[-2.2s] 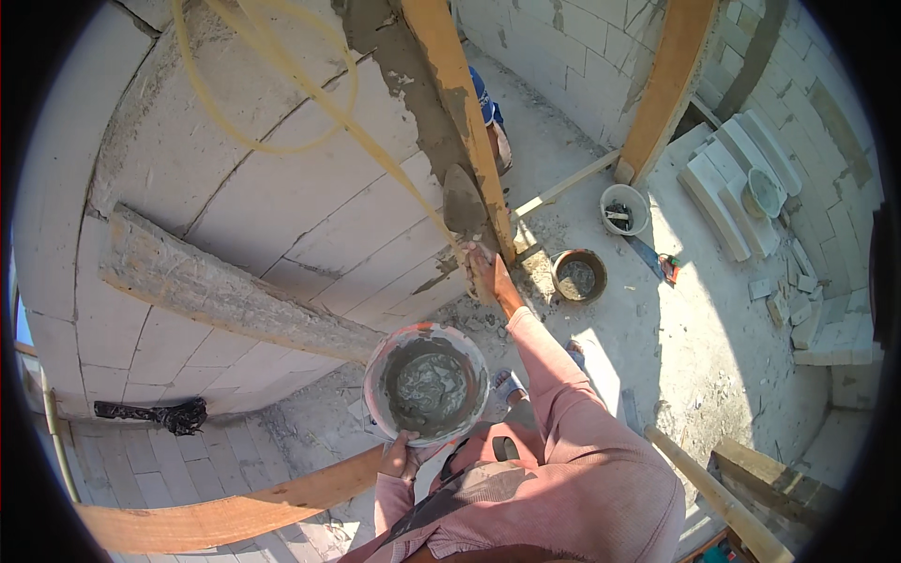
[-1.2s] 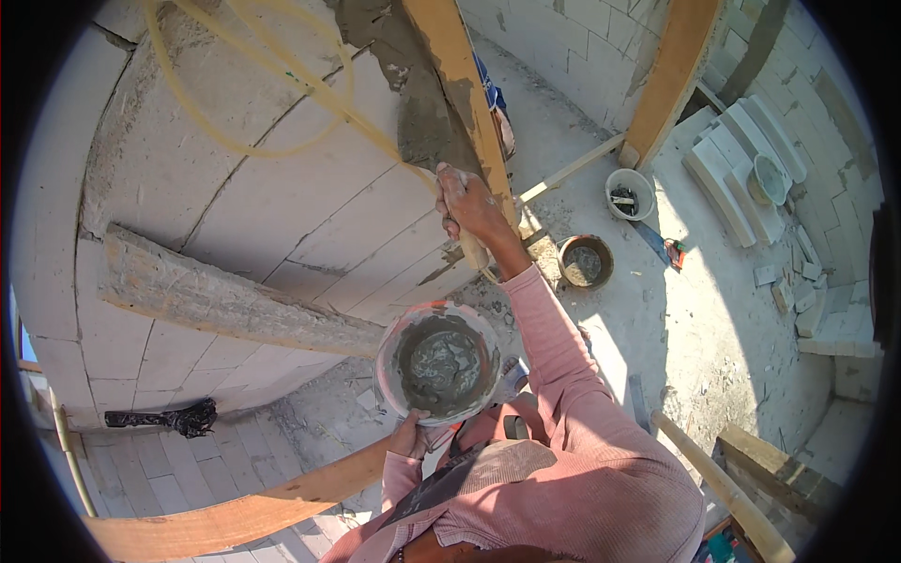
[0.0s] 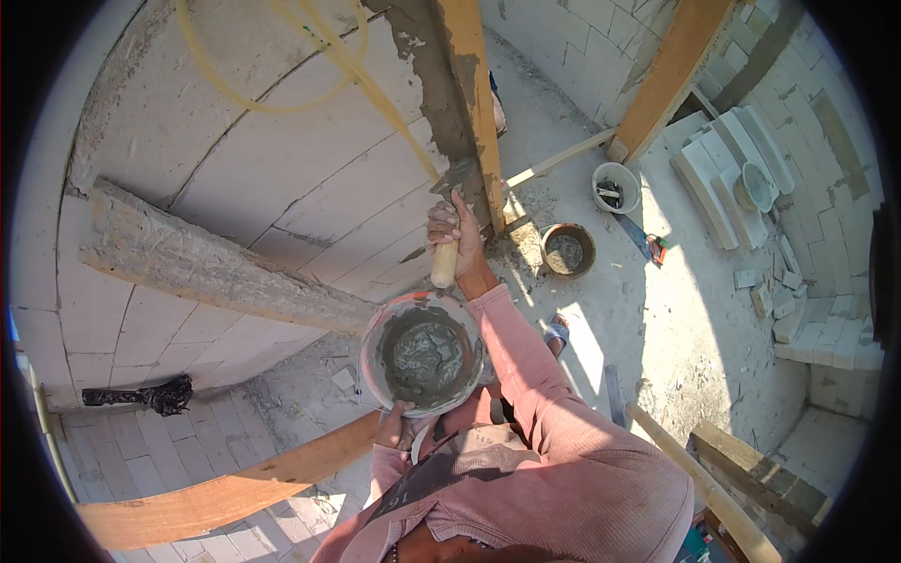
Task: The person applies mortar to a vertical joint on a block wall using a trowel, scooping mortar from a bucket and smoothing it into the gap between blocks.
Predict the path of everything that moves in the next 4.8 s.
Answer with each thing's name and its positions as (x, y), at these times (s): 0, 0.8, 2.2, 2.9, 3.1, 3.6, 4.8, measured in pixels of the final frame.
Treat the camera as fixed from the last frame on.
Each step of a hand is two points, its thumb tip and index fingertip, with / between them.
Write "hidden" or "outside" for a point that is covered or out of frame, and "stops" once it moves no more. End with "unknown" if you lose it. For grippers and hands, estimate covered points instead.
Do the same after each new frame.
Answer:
pinkish mortar bucket: (422, 353) (407, 355) (419, 339) (430, 350) (422, 366) (430, 382) (452, 324)
wooden-handled trowel: (452, 211) (285, 42) (415, 60) (432, 105) (454, 179) (516, 243) (511, 312)
left hand: (410, 406)/(416, 395) (411, 398)/(420, 388) (408, 387)/(415, 379) (419, 397)/(427, 388) (411, 411)/(415, 400) (424, 430)/(430, 421) (438, 379)/(436, 372)
right hand: (454, 192)/(454, 213) (304, 13)/(274, 45) (413, 73)/(416, 120) (428, 107)/(436, 148) (452, 179)/(459, 211) (518, 262)/(524, 267) (561, 327)/(550, 297)

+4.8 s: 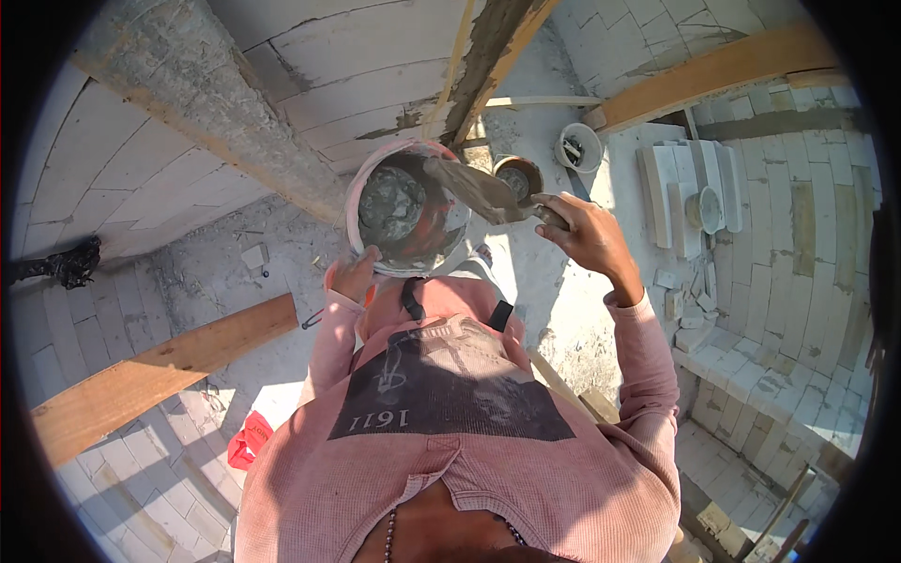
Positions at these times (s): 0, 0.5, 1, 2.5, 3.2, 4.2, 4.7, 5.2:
pinkish mortar bucket: (407, 205) (452, 193) (452, 165) (449, 157) (412, 167) (425, 183) (392, 202) (432, 178)
wooden-handled trowel: (498, 200) (452, 230) (494, 219) outside outside hidden outside (544, 148)
left hand: (377, 260)/(375, 252) (400, 243)/(396, 218) (405, 215)/(409, 218) (411, 210)/(419, 208) (376, 218)/(383, 216) (382, 226)/(391, 228) (355, 248)/(364, 247) (393, 226)/(401, 231)
right hand: (545, 230)/(542, 198) (486, 242)/(486, 225) (496, 265)/(497, 248) outside outside unknown

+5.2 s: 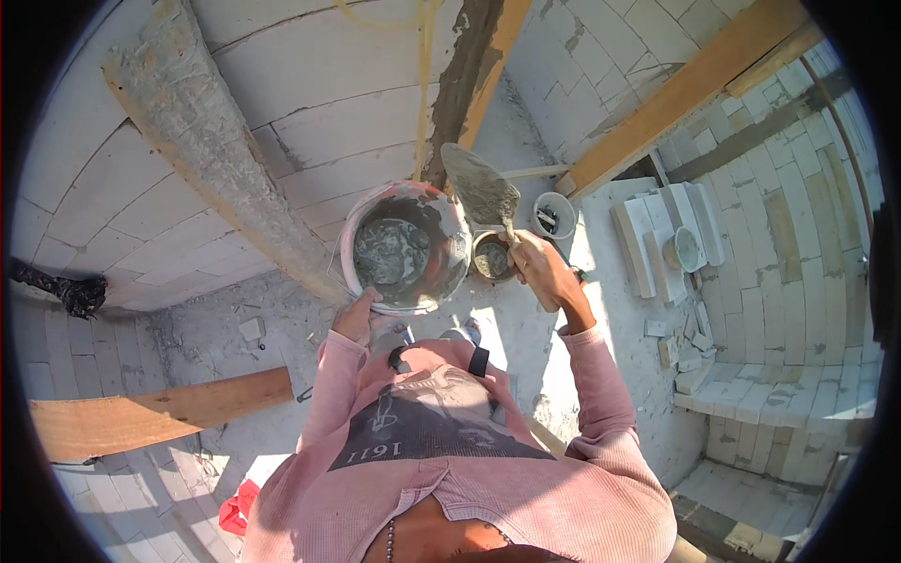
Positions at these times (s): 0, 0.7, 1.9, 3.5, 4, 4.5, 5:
pinkish mortar bucket: (405, 248) (447, 236) (467, 175) (372, 237) (409, 248) (470, 238) (460, 227)
wooden-handled trowel: (493, 208) (450, 252) outside (457, 27) (499, 196) (505, 226) (500, 260)
left hand: (372, 291)/(380, 296) (414, 284)/(411, 268) (430, 225)/(442, 225) (345, 284)/(354, 279) (385, 292)/(393, 294) (440, 290)/(433, 267) (434, 275)/(434, 274)
right hand: (515, 242)/(505, 238) (493, 276)/(486, 260) outside (461, 32)/(437, 50) (509, 210)/(502, 221) (541, 245)/(540, 236) (530, 280)/(533, 278)

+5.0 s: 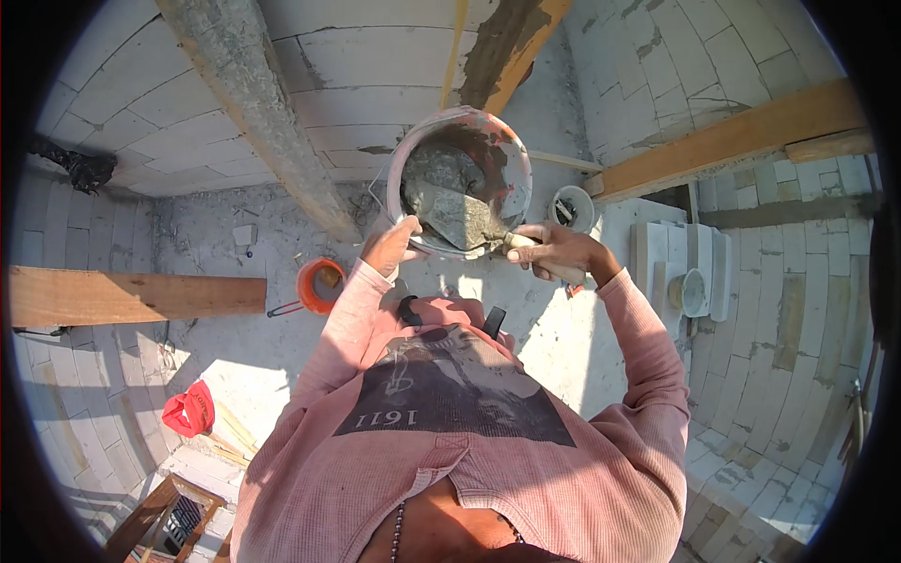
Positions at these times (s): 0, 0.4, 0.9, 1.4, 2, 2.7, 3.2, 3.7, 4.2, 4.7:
pinkish mortar bucket: (459, 183) (462, 146) (456, 149) (431, 143) (425, 152) (430, 150) (470, 131) (486, 129) (489, 97) (489, 94)
wooden-handled trowel: (486, 228) (623, 92) hidden hidden hidden hidden (546, 126) (484, 166) (634, 69) hidden
left hand: (417, 224)/(418, 224) (411, 176)/(418, 182) (404, 177)/(413, 183) (378, 172)/(389, 174) (374, 182)/(387, 182) (378, 174)/(386, 182) (401, 175)/(401, 173) (423, 166)/(428, 147) (421, 127)/(430, 135) (422, 128)/(436, 133)
right hand: (510, 258)/(516, 259) (677, 166)/(662, 165) unknown

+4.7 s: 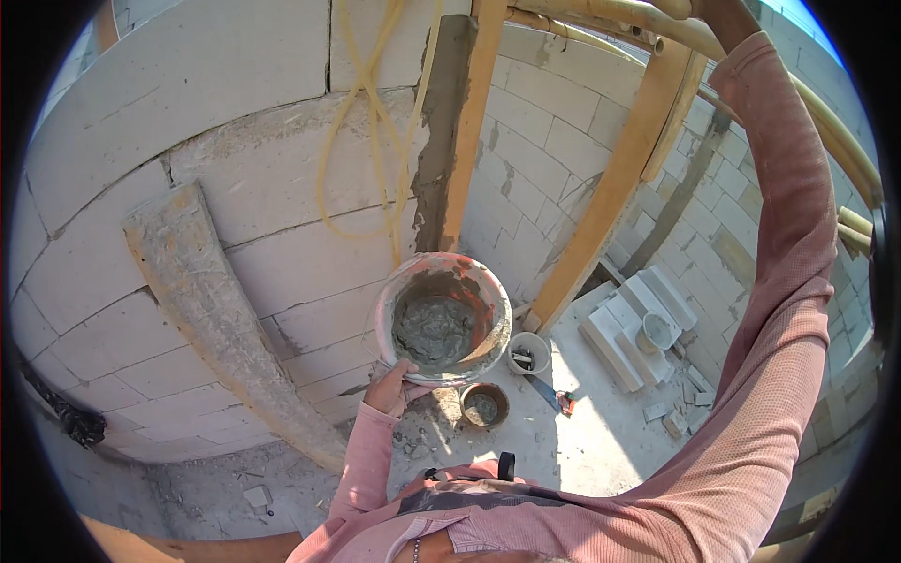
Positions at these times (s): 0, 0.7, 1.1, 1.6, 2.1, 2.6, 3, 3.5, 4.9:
pinkish mortar bucket: (442, 318) (419, 333) (422, 339) (413, 348) (411, 351) (408, 355) (409, 357) (402, 367) (450, 324)
wooden-handled trowel: (673, 6) hidden hidden hidden hidden hidden hidden (548, 155) (508, 297)
left hand: (410, 364)/(419, 363) (389, 377)/(396, 375) (391, 385)/(397, 381) (384, 391)/(392, 392) (383, 397)/(390, 394) (381, 398)/(388, 398) (381, 403)/(387, 401) (374, 407)/(382, 412) (420, 365)/(432, 369)
right hand: outside outside outside/(577, 2) (562, 2)/(575, 3) (558, 4)/(573, 4) (556, 9)/(572, 7) (555, 16)/(571, 12) (575, 192)/(575, 190) (542, 341)/(541, 314)

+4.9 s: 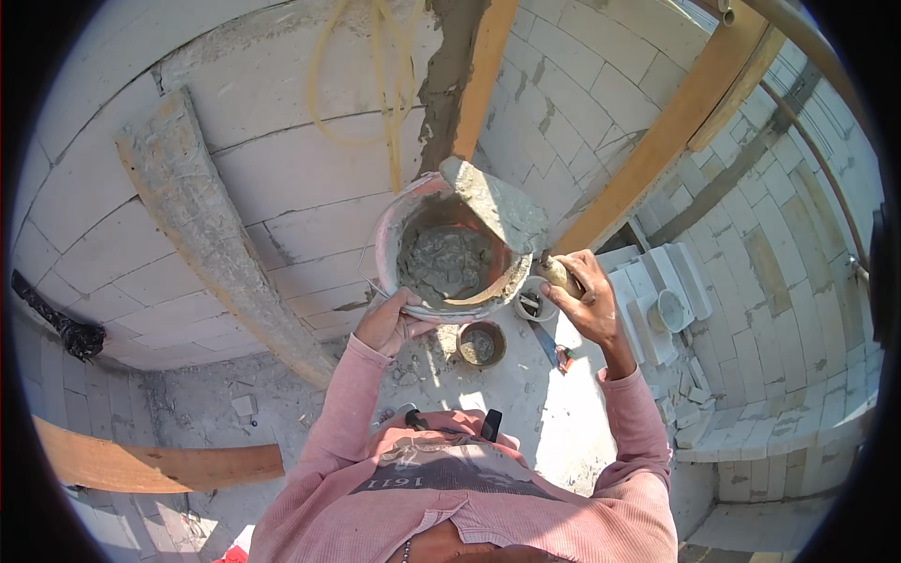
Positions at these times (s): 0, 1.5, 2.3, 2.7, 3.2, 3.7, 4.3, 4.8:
pinkish mortar bucket: (450, 251) (384, 280) (370, 306) (389, 300) (366, 300) (334, 338) (351, 395) (499, 414)
wooden-handled trowel: (518, 232) outside (471, 94) (524, 0) (468, 53) (429, 161) (467, 366) (526, 425)
left hand: (409, 289)/(422, 296) (344, 325)/(356, 324) (334, 346)/(343, 350) (352, 341)/(363, 341) (331, 342)/(341, 344) (300, 385)/(309, 377) (335, 437)/(341, 433) (470, 445)/(466, 435)
right hand: (546, 291)/(552, 261) outside (479, 127)/(452, 137) outside (479, 65)/(452, 84) (441, 182)/(418, 188) (472, 384)/(462, 390) (547, 442)/(546, 435)

